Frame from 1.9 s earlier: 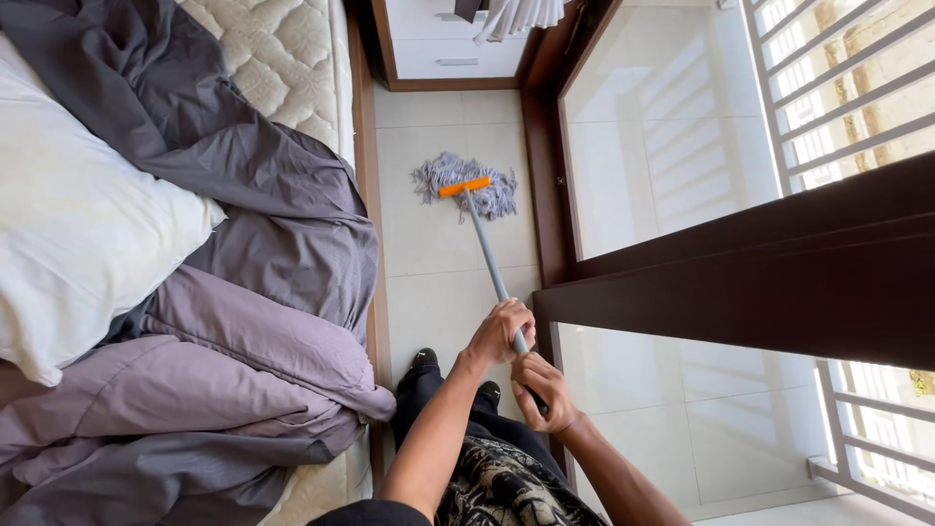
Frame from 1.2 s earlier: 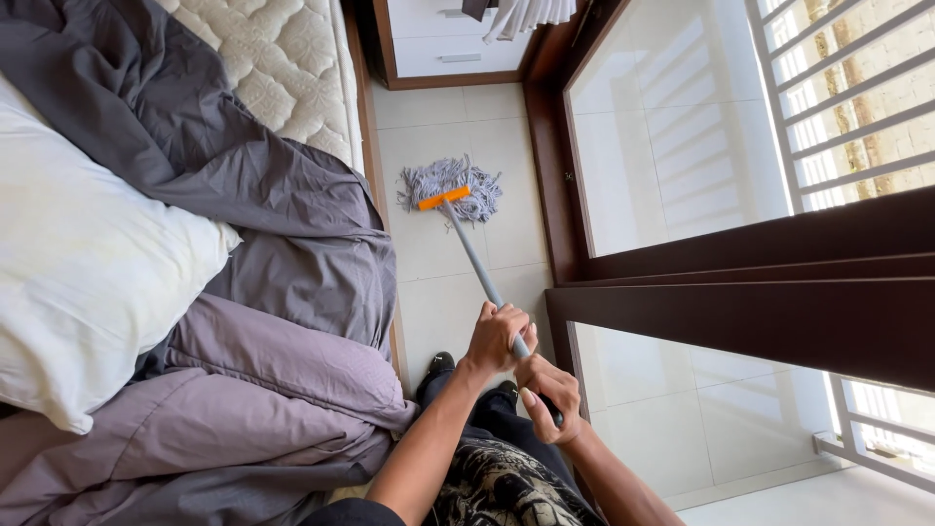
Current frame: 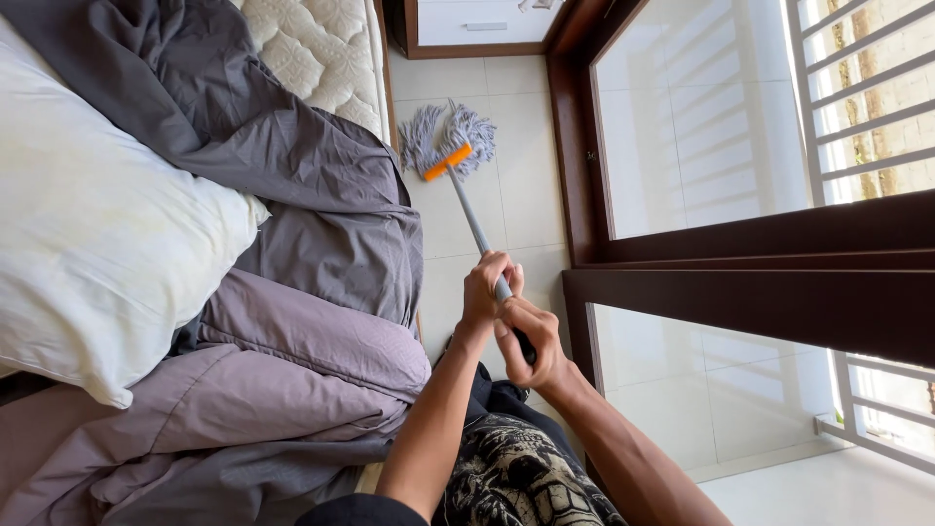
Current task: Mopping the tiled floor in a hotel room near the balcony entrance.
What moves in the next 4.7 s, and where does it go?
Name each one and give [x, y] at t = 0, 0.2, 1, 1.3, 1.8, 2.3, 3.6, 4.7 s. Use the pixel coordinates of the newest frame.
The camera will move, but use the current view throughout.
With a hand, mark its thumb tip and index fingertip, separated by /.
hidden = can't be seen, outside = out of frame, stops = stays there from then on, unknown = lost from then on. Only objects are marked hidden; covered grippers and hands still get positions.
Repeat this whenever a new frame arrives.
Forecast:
string mop with orange head and gray handle: [473, 224] [482, 234] [545, 256] [561, 284] [610, 274] [650, 236] [515, 231] [551, 82]
left hand: [519, 266]/[505, 276] [527, 282]/[512, 290] [572, 323]/[563, 326] [594, 342]/[577, 348] [640, 342]/[629, 341] [660, 306]/[653, 310] [555, 281]/[533, 259] [577, 158]/[567, 152]
right hand: [506, 326]/[505, 331] [508, 338]/[507, 342] [561, 380]/[560, 387] [570, 406]/[568, 413] [643, 415]/[639, 413] [700, 369]/[691, 357] [540, 349]/[531, 346] [595, 185]/[584, 179]

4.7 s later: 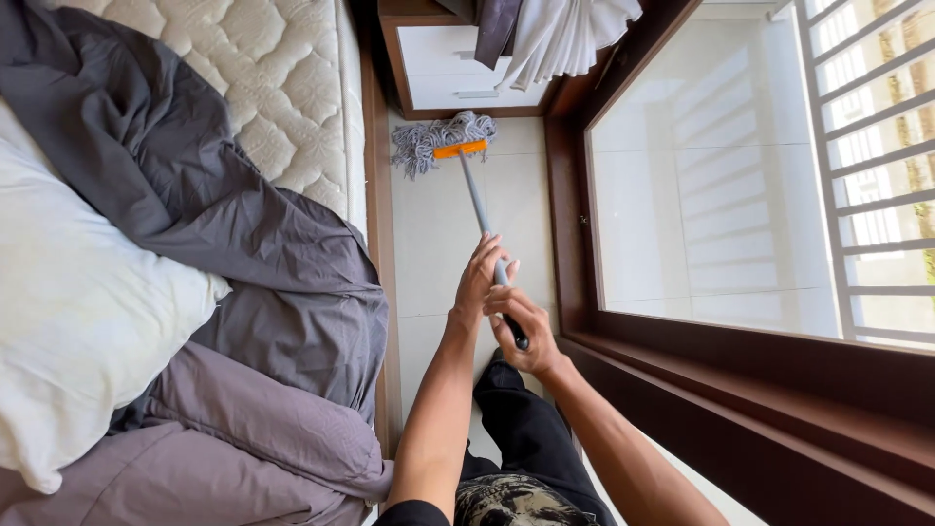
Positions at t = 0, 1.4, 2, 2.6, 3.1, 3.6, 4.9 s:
string mop with orange head and gray handle: [476, 199] [379, 437] outside [418, 523] [399, 460] [434, 511] [514, 393]
left hand: [513, 263]/[502, 257] [437, 514]/[428, 494] outside outside [467, 518]/[457, 523] outside [560, 504]/[542, 500]
right hand: [502, 318]/[490, 312] outside outside outside outside outside outside

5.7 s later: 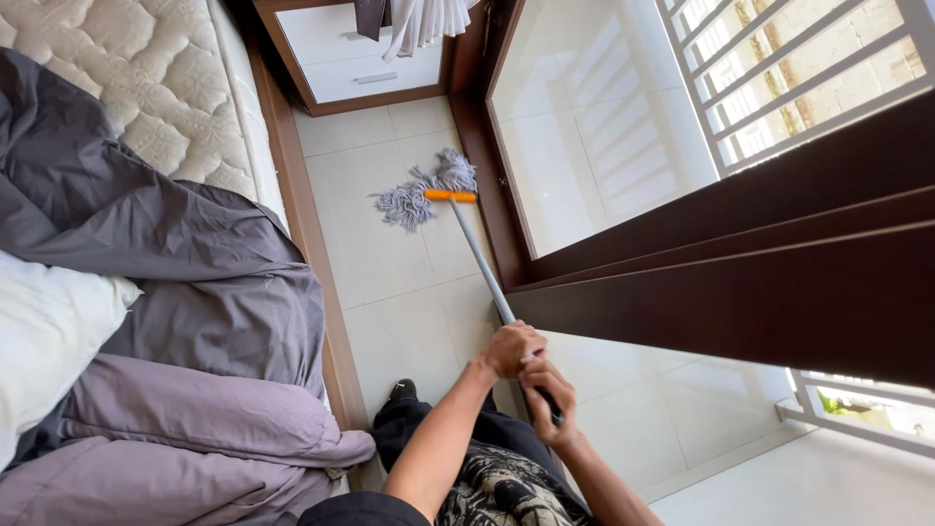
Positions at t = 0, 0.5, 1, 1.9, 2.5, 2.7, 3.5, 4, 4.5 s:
string mop with orange head and gray handle: [481, 259] [461, 273] [387, 300] [399, 387] [398, 517] [388, 509] [332, 476] [335, 419] [365, 381]
left hand: [542, 355]/[534, 357] [543, 354]/[531, 359] [466, 389]/[458, 398] [473, 473]/[456, 480] outside outside outside [408, 483]/[396, 493] [426, 454]/[408, 463]
right hand: [538, 391]/[532, 385] [530, 386]/[521, 376] [443, 452]/[437, 443] outside outside outside outside outside outside

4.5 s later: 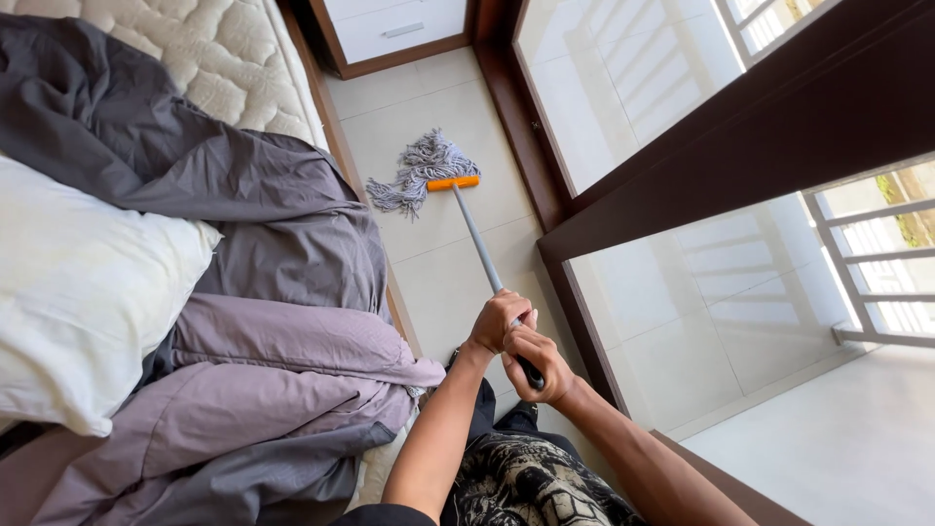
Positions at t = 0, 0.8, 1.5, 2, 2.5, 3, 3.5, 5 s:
string mop with orange head and gray handle: [478, 241] [479, 228] [482, 209] [516, 176] [551, 126] [535, 170] [503, 178] [503, 290]
left hand: [533, 311]/[518, 319] [513, 302]/[501, 308] [527, 295]/[512, 304] [564, 265]/[551, 270] [592, 205]/[584, 208] [597, 230]/[585, 241] [556, 264]/[548, 267] [548, 351]/[533, 361]
right hand: [510, 358]/[515, 362] [474, 342]/[481, 347] [489, 342]/[499, 349] [536, 295]/[543, 299] [584, 224]/[587, 223] [597, 257]/[599, 257] [541, 297]/[544, 299] [520, 405]/[525, 411]

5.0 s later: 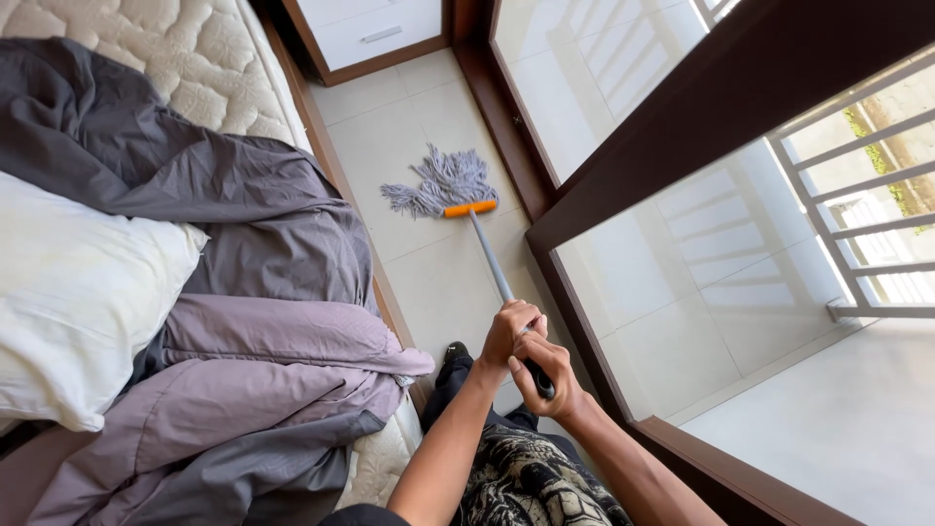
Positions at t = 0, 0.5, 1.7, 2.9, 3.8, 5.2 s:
string mop with orange head and gray handle: [491, 259] [552, 277] [589, 293] [580, 367] [487, 316] [450, 291]
left hand: [540, 316]/[527, 328] [596, 338]/[585, 346] [634, 348]/[620, 356] [682, 416]/[641, 410] [583, 358]/[566, 367] [513, 350]/[499, 358]
right hand: [516, 363]/[521, 369] [588, 381]/[588, 383] [636, 395]/[636, 396] [684, 444]/[675, 434] [597, 406]/[581, 389] [489, 412]/[490, 414]

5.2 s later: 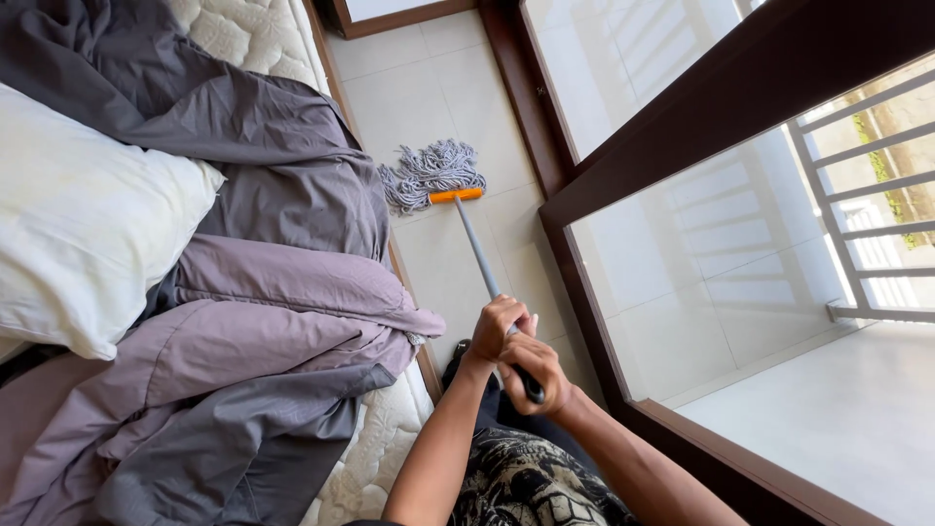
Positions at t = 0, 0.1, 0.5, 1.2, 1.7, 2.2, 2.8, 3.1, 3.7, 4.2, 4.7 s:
string mop with orange head and gray handle: [478, 250] [482, 246] [500, 261] [541, 258] [589, 260] [602, 289] [558, 355] [535, 403] [503, 463] [500, 417] [509, 368]
left hand: [533, 317]/[518, 323] [538, 311]/[524, 315] [546, 333]/[530, 338] [583, 342]/[570, 344] [654, 334]/[634, 342] [661, 368]/[647, 367] [643, 413]/[638, 409] [625, 454]/[613, 458] [591, 496]/[581, 509] [548, 458]/[550, 450] [543, 411]/[540, 404]
right hand: [507, 371]/[508, 373] [517, 355]/[517, 357] [515, 375]/[516, 378] [561, 383]/[559, 385] [641, 378]/[639, 378] [664, 422]/[662, 417] [666, 494]/[657, 480] outside outside outside [542, 507]/[548, 505]

